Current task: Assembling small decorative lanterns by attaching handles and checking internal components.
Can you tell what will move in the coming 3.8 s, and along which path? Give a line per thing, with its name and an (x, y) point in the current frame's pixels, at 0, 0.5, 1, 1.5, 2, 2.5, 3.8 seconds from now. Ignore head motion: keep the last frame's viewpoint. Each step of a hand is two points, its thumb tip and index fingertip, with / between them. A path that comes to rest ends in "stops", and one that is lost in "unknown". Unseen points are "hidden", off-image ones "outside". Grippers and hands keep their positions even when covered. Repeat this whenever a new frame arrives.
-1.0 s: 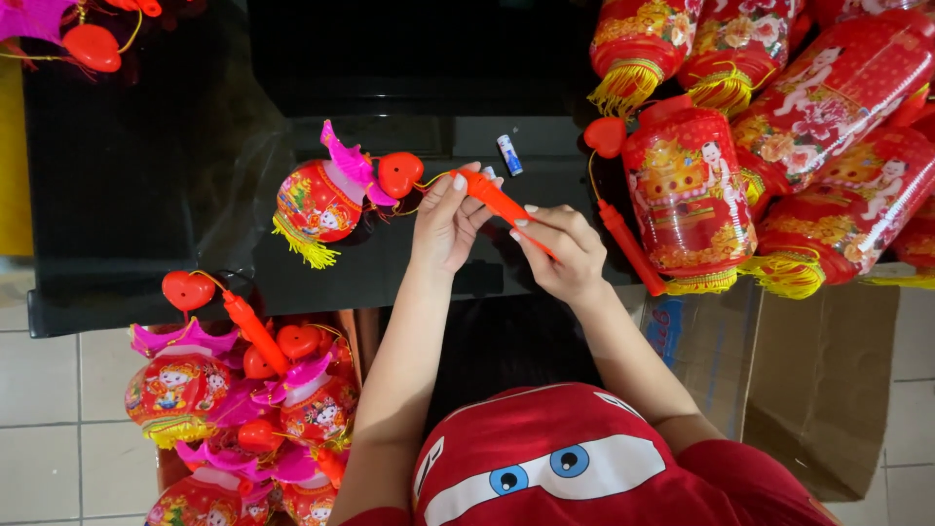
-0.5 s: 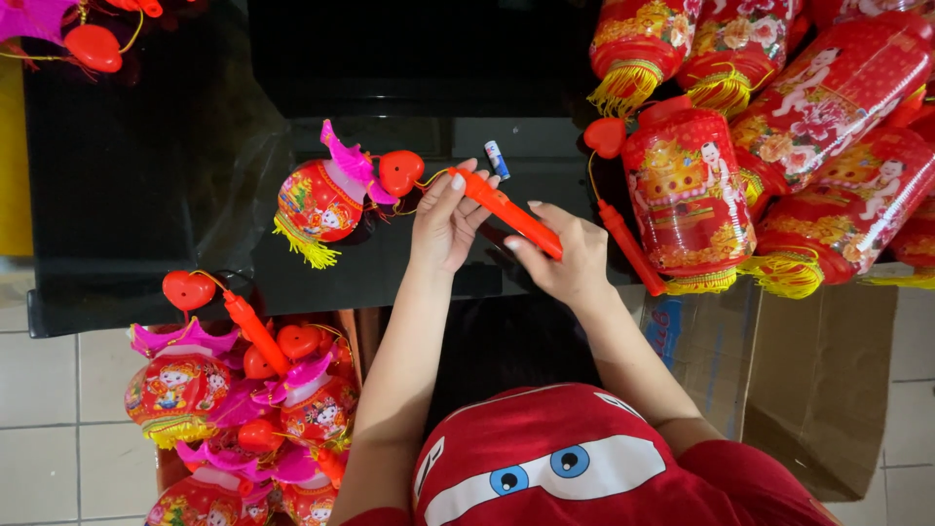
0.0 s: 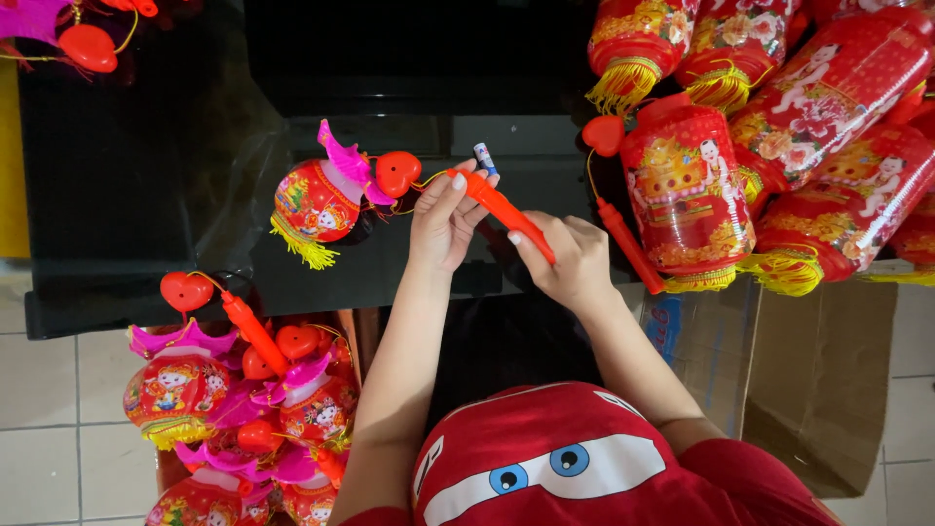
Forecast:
left hand: (462, 181)/(469, 160) (466, 185)/(469, 155) (468, 189)/(472, 157) (462, 185)/(466, 154) (461, 184)/(464, 152) (467, 189)/(472, 156) (375, 238)/(287, 176)
right hand: (515, 231)/(522, 219) (524, 226)/(531, 242) (519, 228)/(531, 201) (515, 225)/(521, 205) (519, 223)/(522, 203) (516, 225)/(522, 200) (492, 197)/(478, 183)

